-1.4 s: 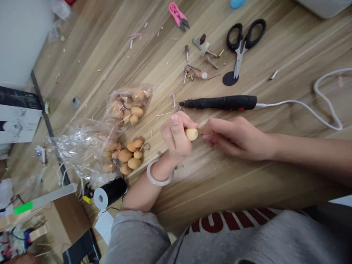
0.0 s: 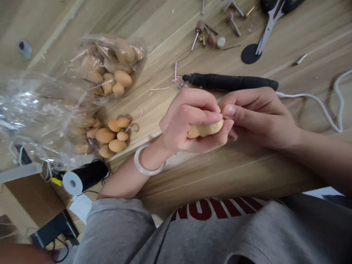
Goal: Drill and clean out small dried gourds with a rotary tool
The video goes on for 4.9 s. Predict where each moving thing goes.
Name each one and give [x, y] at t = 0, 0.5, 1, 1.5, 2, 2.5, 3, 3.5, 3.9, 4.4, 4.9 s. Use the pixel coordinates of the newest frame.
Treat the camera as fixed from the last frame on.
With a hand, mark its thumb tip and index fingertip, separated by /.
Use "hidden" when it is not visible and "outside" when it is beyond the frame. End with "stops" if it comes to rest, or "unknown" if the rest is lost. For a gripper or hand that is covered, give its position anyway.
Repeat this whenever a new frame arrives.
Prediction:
small pale yellow dried gourd: [205, 128] [206, 128] [208, 129] [208, 127] [207, 122] [208, 127] [206, 123] [202, 118] [206, 123] stops
left hand: [233, 120]/[220, 126] [229, 118]/[220, 121] [240, 130]/[216, 124] [247, 129]/[216, 122] [241, 119]/[215, 116] [246, 124]/[218, 120] [247, 127]/[220, 119] [238, 121]/[218, 108] [237, 124]/[218, 120] [252, 129]/[220, 122] [253, 127]/[214, 117]
right hand: [222, 110]/[228, 129] [222, 111]/[226, 129] [226, 114]/[232, 135] [226, 112]/[234, 128] [227, 104]/[229, 126] [228, 108]/[233, 129] [225, 105]/[230, 127] [226, 105]/[226, 121] [225, 108]/[237, 136] [226, 106]/[239, 136] [227, 112]/[232, 134]

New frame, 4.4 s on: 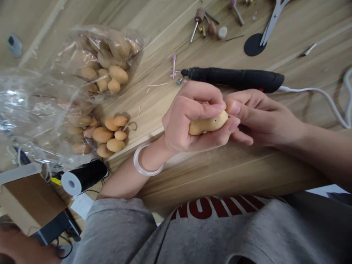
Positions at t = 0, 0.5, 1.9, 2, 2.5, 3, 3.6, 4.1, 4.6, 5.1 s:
left hand: [258, 128]/[221, 120] [259, 125]/[215, 114] [237, 114]/[212, 116] [239, 119]/[212, 111] [251, 128]/[222, 110] [241, 112]/[220, 108] [240, 120]/[223, 112] [244, 130]/[224, 120] [241, 127]/[221, 118] [236, 126]/[219, 121]
right hand: [229, 103]/[242, 135] [229, 109]/[235, 132] [226, 103]/[233, 127] [225, 103]/[233, 128] [228, 105]/[237, 129] [228, 106]/[242, 133] [224, 103]/[244, 129] [225, 108]/[247, 133] [223, 112]/[241, 126] [226, 113]/[234, 132]

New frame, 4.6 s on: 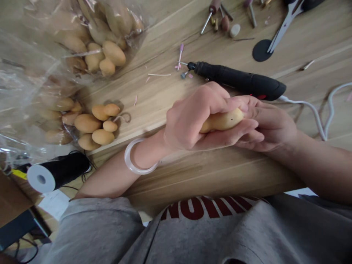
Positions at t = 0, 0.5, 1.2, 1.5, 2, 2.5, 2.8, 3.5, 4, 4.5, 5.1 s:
small pale yellow dried gourd: [222, 121] [222, 125] [221, 127] [221, 127] [220, 118] [225, 118] [223, 118] [224, 117] [220, 121] [227, 125] [233, 131]
left hand: [252, 130]/[233, 118] [249, 128]/[228, 122] [252, 131]/[230, 115] [251, 132]/[232, 115] [248, 120]/[224, 120] [256, 124]/[236, 113] [254, 126]/[234, 115] [251, 118]/[230, 111] [251, 123]/[234, 115] [247, 117]/[226, 124] [249, 121]/[222, 131]
right hand: [239, 112]/[250, 129] [239, 114]/[242, 134] [240, 114]/[243, 134] [241, 108]/[246, 136] [239, 107]/[242, 132] [240, 103]/[247, 133] [240, 100]/[245, 133] [237, 100]/[248, 134] [240, 98]/[253, 132] [238, 107]/[247, 134] [240, 109]/[249, 136]

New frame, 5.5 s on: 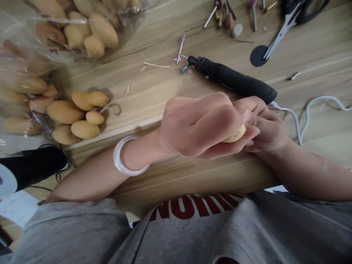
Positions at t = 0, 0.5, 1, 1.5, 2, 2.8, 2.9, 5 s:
small pale yellow dried gourd: [235, 134] [232, 132] [208, 98] [214, 108] [208, 103] [215, 105] [215, 105] [209, 112]
thin metal drill bit: hidden hidden [240, 101] [252, 86] [228, 104] [226, 106] hidden hidden
left hand: [253, 127]/[223, 131] [252, 122]/[218, 130] [214, 55]/[217, 83] [228, 69]/[221, 97] [219, 63]/[211, 88] [218, 75]/[219, 98] [219, 79]/[223, 99] [219, 64]/[216, 103]
right hand: [242, 113]/[243, 139] [237, 112]/[247, 142] [242, 114]/[235, 125] [260, 104]/[234, 108] [236, 111]/[240, 120] [238, 115]/[233, 138] unknown

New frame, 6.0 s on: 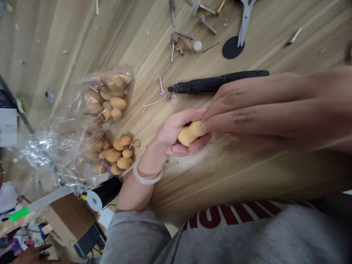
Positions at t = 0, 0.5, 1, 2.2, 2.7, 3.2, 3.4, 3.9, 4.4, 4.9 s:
small pale yellow dried gourd: [191, 133] [193, 132] [187, 129] [187, 130] [188, 128] [187, 120] [175, 112] [149, 101] [143, 101] [154, 103]
thin metal drill bit: hidden hidden [205, 141] [204, 133] [202, 131] [216, 76] [220, 58] [205, 67] stops
black rotary tool with white cord: [220, 82] [220, 82] [220, 82] [220, 82] [220, 82] [220, 82] [220, 82] [210, 85] [209, 50] [285, 69]
left hand: [217, 95]/[200, 140] [206, 111]/[206, 122] [196, 106]/[196, 118] [194, 109]/[194, 120] [193, 108]/[195, 117] [193, 89]/[194, 106] [170, 75]/[175, 96] [161, 82]/[147, 93] [153, 81]/[140, 94] [141, 89]/[144, 100]

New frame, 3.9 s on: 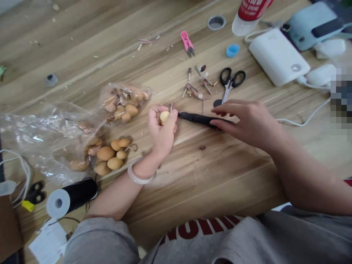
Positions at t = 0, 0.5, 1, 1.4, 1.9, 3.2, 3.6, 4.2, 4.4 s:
black rotary tool with white cord: [206, 120] [210, 103] [241, 125] [242, 134] [235, 135] [222, 149] [223, 153] [223, 151] [223, 150]
left hand: [178, 109]/[165, 112] [174, 107]/[160, 111] [159, 107]/[160, 115] [149, 96]/[159, 110] [160, 93]/[159, 106] [165, 102]/[166, 115] [164, 103]/[166, 114] [170, 102]/[172, 115] [169, 102]/[171, 116]
right hand: [213, 121]/[210, 116] [209, 118]/[207, 110] [235, 131]/[222, 122] [241, 140]/[226, 134] [240, 139]/[224, 133] [225, 158]/[208, 136] [225, 160]/[210, 139] [225, 158]/[211, 137] [225, 157]/[210, 135]

